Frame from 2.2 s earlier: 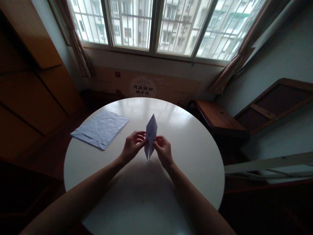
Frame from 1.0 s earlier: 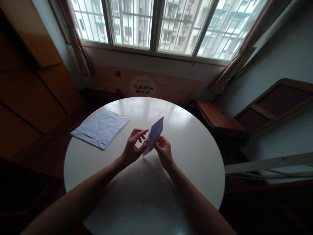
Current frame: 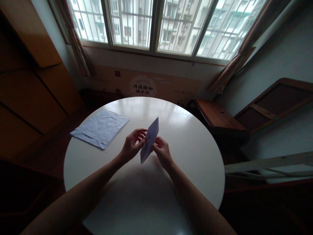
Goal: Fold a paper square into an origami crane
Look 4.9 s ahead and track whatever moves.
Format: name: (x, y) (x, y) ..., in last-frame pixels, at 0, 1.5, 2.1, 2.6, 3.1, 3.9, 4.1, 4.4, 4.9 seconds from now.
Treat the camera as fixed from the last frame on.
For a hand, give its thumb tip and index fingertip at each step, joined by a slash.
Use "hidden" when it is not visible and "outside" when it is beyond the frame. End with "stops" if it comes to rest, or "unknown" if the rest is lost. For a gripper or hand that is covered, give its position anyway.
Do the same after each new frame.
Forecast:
folded pale blue origami paper: (150, 140) (149, 144) (149, 144) (147, 146) (147, 149) (147, 153) (146, 153) (146, 154) (146, 151)
left hand: (147, 138)/(147, 132) (149, 142)/(148, 142) (149, 142)/(146, 137) (148, 139)/(151, 142) (151, 144)/(150, 148) (154, 150)/(154, 152) (154, 148)/(154, 153) (153, 149)/(152, 155) (152, 147)/(151, 152)
right hand: (149, 143)/(151, 142) (151, 142)/(152, 143) (151, 141)/(154, 137) (149, 143)/(152, 147) (152, 140)/(153, 141) (153, 142)/(153, 147) (154, 141)/(154, 145) (156, 139)/(158, 142) (157, 137)/(158, 140)

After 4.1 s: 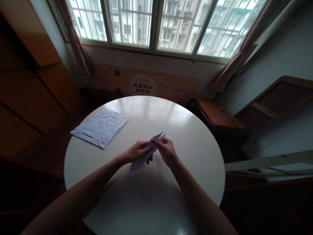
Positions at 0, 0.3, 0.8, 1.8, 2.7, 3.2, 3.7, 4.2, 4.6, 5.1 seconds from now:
folded pale blue origami paper: (146, 152) (145, 153) (145, 150) (147, 149) (144, 152) (143, 145) (147, 146) (153, 143) (151, 145) (144, 142)
left hand: (154, 147)/(154, 152) (153, 148)/(152, 154) (152, 146)/(151, 151) (153, 147)/(151, 153) (153, 147)/(150, 152) (147, 139)/(147, 139) (148, 138)/(149, 141) (148, 144)/(152, 138) (149, 139)/(149, 134) (144, 135)/(144, 135)
right hand: (154, 140)/(154, 144) (156, 138)/(157, 141) (157, 136)/(158, 139) (161, 134)/(160, 137) (156, 137)/(157, 140) (156, 137)/(151, 143) (149, 142)/(148, 148) (155, 139)/(154, 145) (152, 140)/(153, 147) (146, 146)/(150, 153)

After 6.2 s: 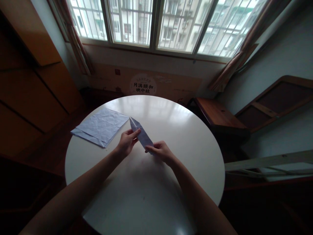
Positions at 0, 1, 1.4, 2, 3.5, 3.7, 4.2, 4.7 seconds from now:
folded pale blue origami paper: (142, 136) (145, 145) (152, 141) (149, 141) (148, 149) (147, 149) (147, 150) (147, 153)
left hand: (141, 130)/(140, 130) (147, 136)/(143, 133) (149, 142)/(151, 135) (149, 140)/(148, 138) (151, 145)/(152, 147) (151, 144)/(153, 147) (149, 140)/(149, 143) (146, 135)/(145, 140)
right hand: (146, 147)/(146, 152) (151, 144)/(148, 140) (156, 139)/(154, 135) (153, 141)/(152, 139) (152, 139)/(153, 137) (152, 139)/(153, 140) (149, 142)/(151, 147) (146, 146)/(149, 153)

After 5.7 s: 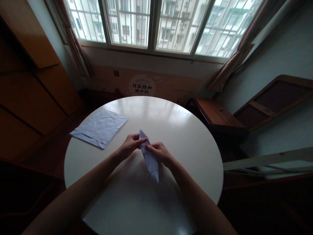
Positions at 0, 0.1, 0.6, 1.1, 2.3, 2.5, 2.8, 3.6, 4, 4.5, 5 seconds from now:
folded pale blue origami paper: (149, 155) (149, 156) (148, 153) (148, 154) (151, 138) (148, 142) (145, 144) (149, 136) (151, 135) (151, 132) (150, 133)
left hand: (147, 139)/(146, 142) (148, 141)/(146, 142) (145, 137)/(145, 140) (138, 129)/(139, 134) (153, 146)/(154, 144) (152, 144)/(151, 148) (148, 138)/(149, 140) (145, 136)/(146, 135) (149, 142)/(149, 137) (149, 139)/(149, 141) (150, 140)/(147, 140)
right hand: (146, 146)/(150, 155) (146, 146)/(150, 155) (143, 149)/(150, 157) (144, 151)/(152, 158) (144, 151)/(145, 146) (144, 152)/(146, 152) (148, 146)/(146, 145) (152, 140)/(150, 138) (155, 138)/(154, 136) (153, 137)/(153, 139) (150, 139)/(152, 143)

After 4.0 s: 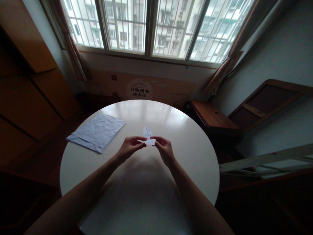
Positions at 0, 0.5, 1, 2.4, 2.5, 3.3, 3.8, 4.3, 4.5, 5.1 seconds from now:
folded pale blue origami paper: (149, 138) (148, 135) (147, 136) (144, 145) (144, 145) (146, 140) (146, 137) (147, 138) (149, 141) (149, 144)
left hand: (147, 145)/(147, 140) (146, 142)/(146, 144) (147, 143)/(144, 143) (145, 143)/(144, 145) (145, 142)/(144, 143) (147, 144)/(144, 149) (147, 146)/(147, 151) (147, 145)/(149, 149) (150, 149)/(148, 153) (151, 153)/(148, 157)
right hand: (152, 141)/(151, 139) (151, 140)/(151, 142) (148, 142)/(150, 146) (145, 146)/(145, 147) (146, 146)/(146, 146) (147, 144)/(149, 152) (147, 142)/(150, 151) (148, 142)/(148, 151) stops

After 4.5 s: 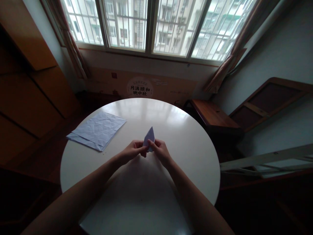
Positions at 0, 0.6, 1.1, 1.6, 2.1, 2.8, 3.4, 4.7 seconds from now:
folded pale blue origami paper: (149, 140) (149, 143) (151, 145) (150, 151) (152, 149) (150, 150) (152, 150) (147, 138)
left hand: (150, 148)/(149, 152) (152, 151)/(148, 155) (151, 155)/(147, 158) (151, 158)/(146, 162) (151, 154)/(148, 158) (147, 145)/(154, 153) (148, 149)/(150, 152) (146, 141)/(142, 140)
right hand: (149, 141)/(148, 147) (149, 141)/(148, 148) (148, 142)/(149, 147) (153, 138)/(153, 146) (159, 134)/(153, 141) (160, 134)/(152, 140) (162, 134)/(157, 143) (150, 139)/(152, 133)

